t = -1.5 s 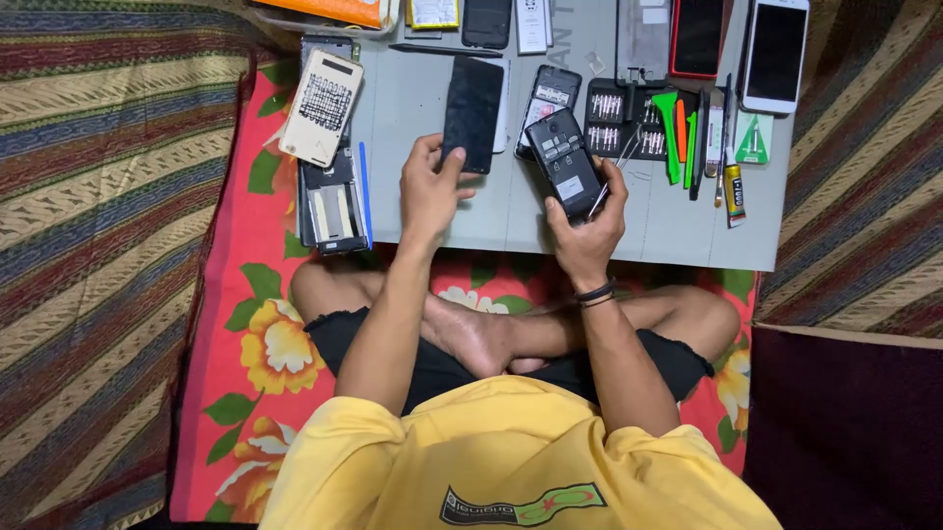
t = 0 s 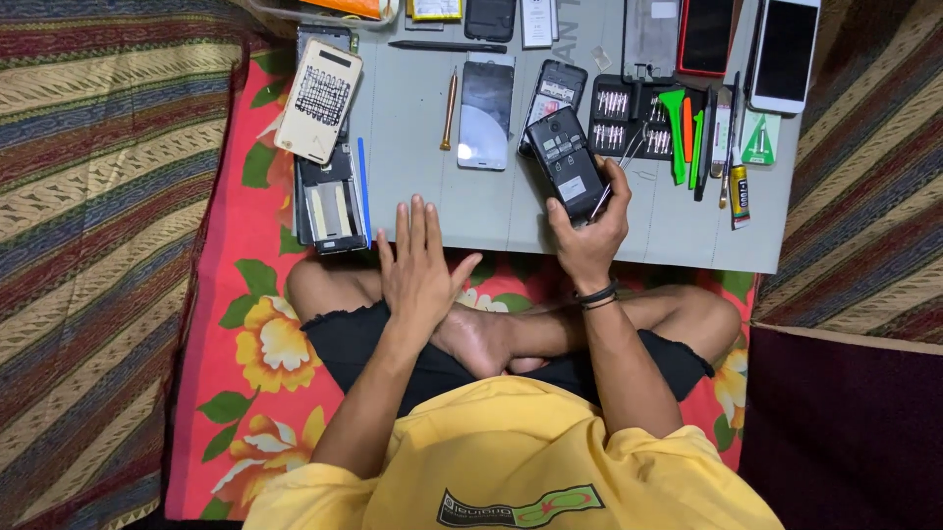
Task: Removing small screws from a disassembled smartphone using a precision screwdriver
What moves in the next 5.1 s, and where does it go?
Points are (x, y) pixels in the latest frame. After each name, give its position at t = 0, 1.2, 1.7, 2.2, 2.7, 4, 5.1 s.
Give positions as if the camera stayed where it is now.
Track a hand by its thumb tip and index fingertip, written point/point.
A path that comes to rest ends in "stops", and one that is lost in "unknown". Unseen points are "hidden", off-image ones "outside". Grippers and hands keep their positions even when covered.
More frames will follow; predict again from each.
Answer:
left hand: (481, 254)/(432, 206) (473, 178)/(407, 140) (481, 159)/(424, 98) (481, 157)/(430, 94) (448, 131)/(402, 74) (487, 169)/(448, 101) (474, 156)/(443, 110)

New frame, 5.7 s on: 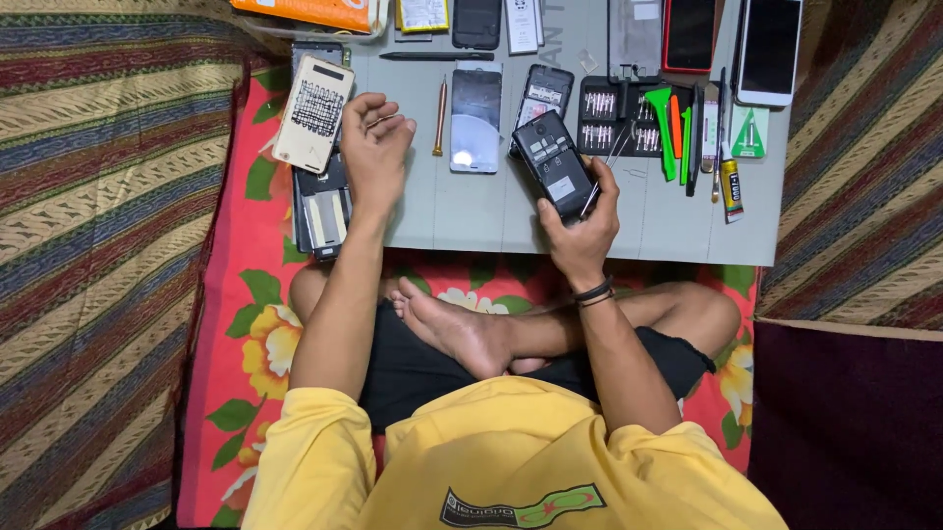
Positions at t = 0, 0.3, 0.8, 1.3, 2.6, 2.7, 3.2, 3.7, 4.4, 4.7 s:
left hand: (410, 128)/(382, 100) (395, 103)/(370, 79) outside (306, 7)/(304, 5) (471, 216)/(428, 149) (467, 213)/(431, 147) (468, 210)/(435, 145) (466, 209)/(434, 144) (455, 193)/(430, 129) (390, 140)/(386, 105)

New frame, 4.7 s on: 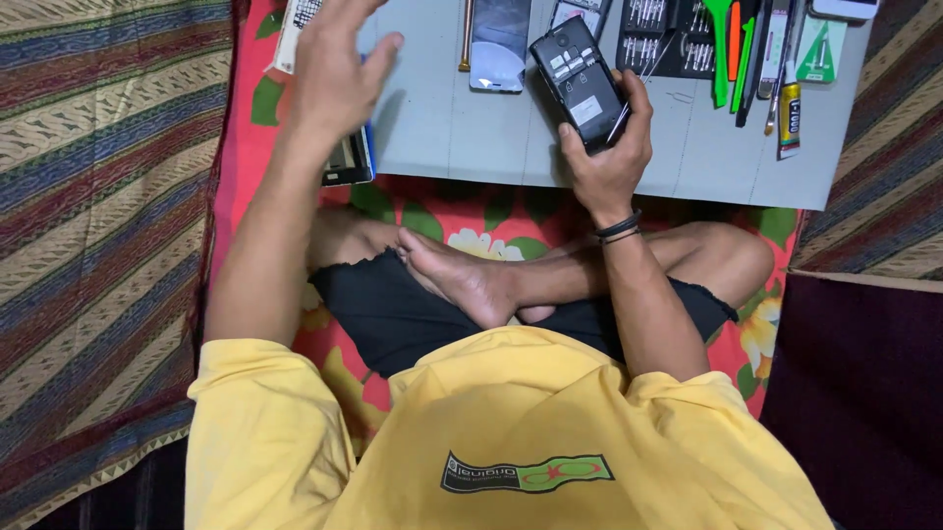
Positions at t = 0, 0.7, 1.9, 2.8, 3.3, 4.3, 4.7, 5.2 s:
cream phone back cover with black markings: (299, 21) (299, 21) (299, 21) (299, 21) (299, 21) (299, 21) (324, 6) (209, 4)
black phone frame with pale strips: (346, 153) (346, 153) (327, 123) (318, 114) (314, 113) (327, 108) stops
left hand: (392, 41)/outside (423, 58)/(413, 64) (328, 156)/(290, 129) (363, 178)/(323, 131) (371, 174)/(345, 127) (336, 110)/(273, 62) (347, 63)/outside (255, 57)/(176, 15)

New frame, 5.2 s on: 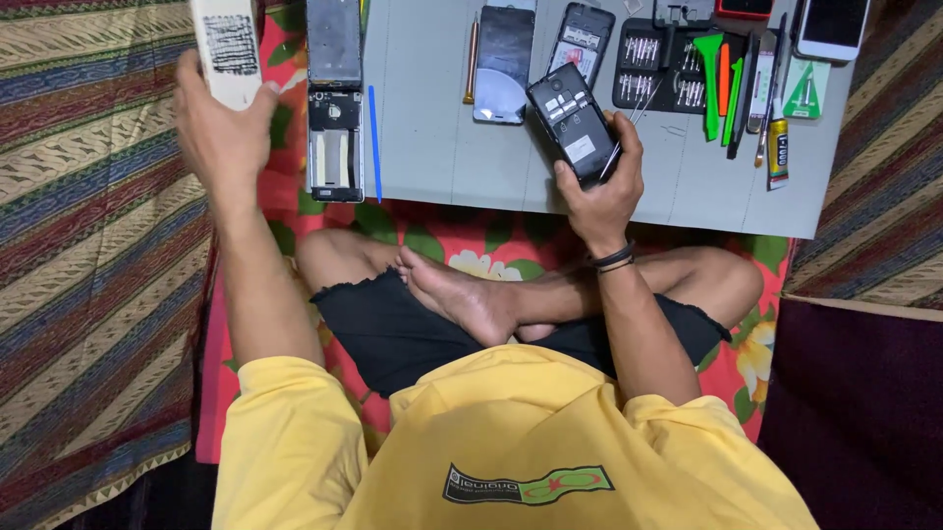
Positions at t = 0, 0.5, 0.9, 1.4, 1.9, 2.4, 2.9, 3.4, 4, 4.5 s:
black smartphone with exposed back: (572, 124) (571, 124) (569, 125) (569, 123) (569, 128) (568, 125) (566, 128) (566, 130) (601, 114) (653, 101)
cream phone back cover with black markings: (228, 44) (324, 33) (336, 30) (276, 34) (342, 28) (339, 32) stops
metal tweezers: (611, 158) (611, 158) (608, 160) (608, 159) (609, 162) (607, 161) (605, 165) (605, 166) (640, 152) (690, 137)
dark gray phone screen: (334, 40) (334, 40) (321, 37) (305, 34) hidden hidden hidden hidden hidden hidden
left hand: (268, 90)/(195, 52) (349, 80)/(282, 29) (355, 78)/(286, 28) (297, 80)/(238, 44) (358, 75)/(298, 27) (368, 81)/(288, 23) (361, 155)/(301, 109) (373, 140)/(295, 92) (520, 131)/(477, 66) (515, 122)/(474, 71)
right hand: (560, 164)/(617, 115) (558, 165)/(616, 116) (556, 166)/(614, 117) (556, 165)/(614, 115) (557, 168)/(614, 117) (555, 166)/(614, 116) (548, 167)/(612, 120) (548, 169)/(610, 121) (579, 155)/(651, 109) (624, 139)/(704, 94)

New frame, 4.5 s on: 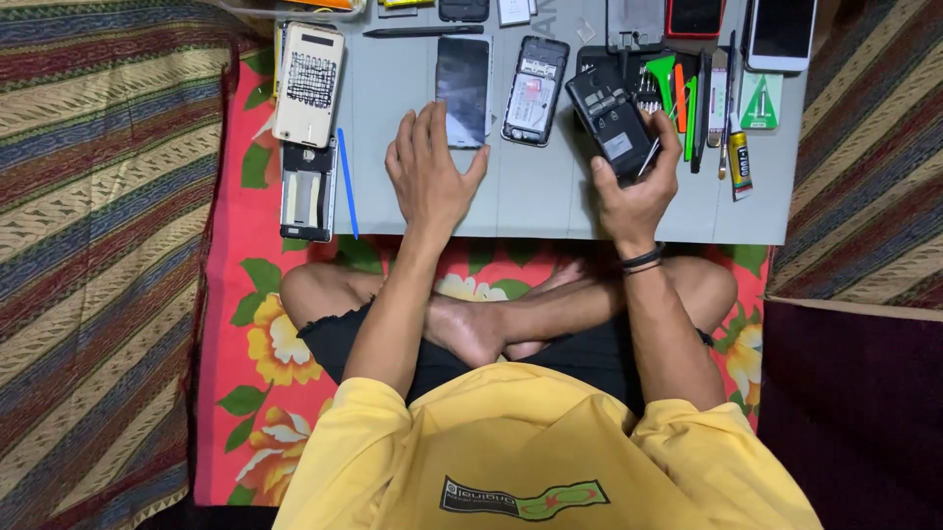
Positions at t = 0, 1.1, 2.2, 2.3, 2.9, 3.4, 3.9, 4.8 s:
black smartphone with exposed back: (611, 122) (616, 127) (637, 119) (638, 120) (629, 122) (628, 121) (625, 120) (621, 124)
left hand: (487, 149)/(443, 104) (516, 157)/(511, 123) (561, 204)/(566, 182) (568, 206)/(579, 190) (572, 202)/(581, 186) (574, 197)/(569, 184) (581, 204)/(573, 197) (485, 122)/(496, 141)
right hand: (588, 159)/(659, 113) (592, 162)/(663, 122) (616, 152)/(683, 122) (614, 152)/(683, 121) (604, 156)/(674, 122) stops

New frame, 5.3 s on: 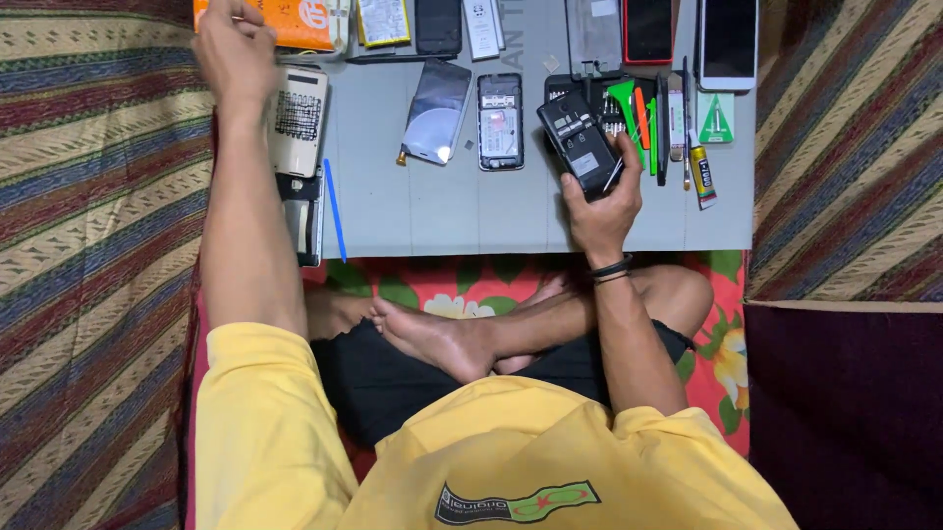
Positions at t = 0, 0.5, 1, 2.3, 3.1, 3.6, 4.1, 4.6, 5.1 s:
black smartphone with exposed back: (579, 143) (580, 144) (564, 150) (370, 148) (367, 151) (361, 152) (359, 154) (361, 152) (366, 146)
glossy phone display panel: (436, 112) (436, 112) (436, 112) (436, 112) (429, 97) (427, 101) (430, 96) (404, 112) (404, 112)
gold precision screwdriver: (402, 156) (402, 156) (402, 156) hidden hidden (403, 121) (407, 83) (412, 32) (446, 178)
wide green pry tool: (625, 106) (625, 106) (625, 106) (611, 125) stops
dark metal pry stick: hidden hidden hidden (589, 129) (586, 151) stops
left hand: (258, 36)/(259, 25) (425, 100)/(397, 59) (553, 164)/(552, 154) (349, 148)/(362, 142) (333, 161)/(355, 131) (324, 165)/(348, 132) (318, 171)/(344, 134) (317, 166)/(348, 132) (315, 155)/(355, 133)
right hand: (567, 178)/(621, 136) (568, 181)/(621, 137) (547, 188)/(605, 142) (576, 158)/(585, 139) (418, 156)/(397, 116) (422, 150)/(418, 111) (395, 143)/(390, 130) (413, 47)/(408, 31) (449, 181)/(443, 176)

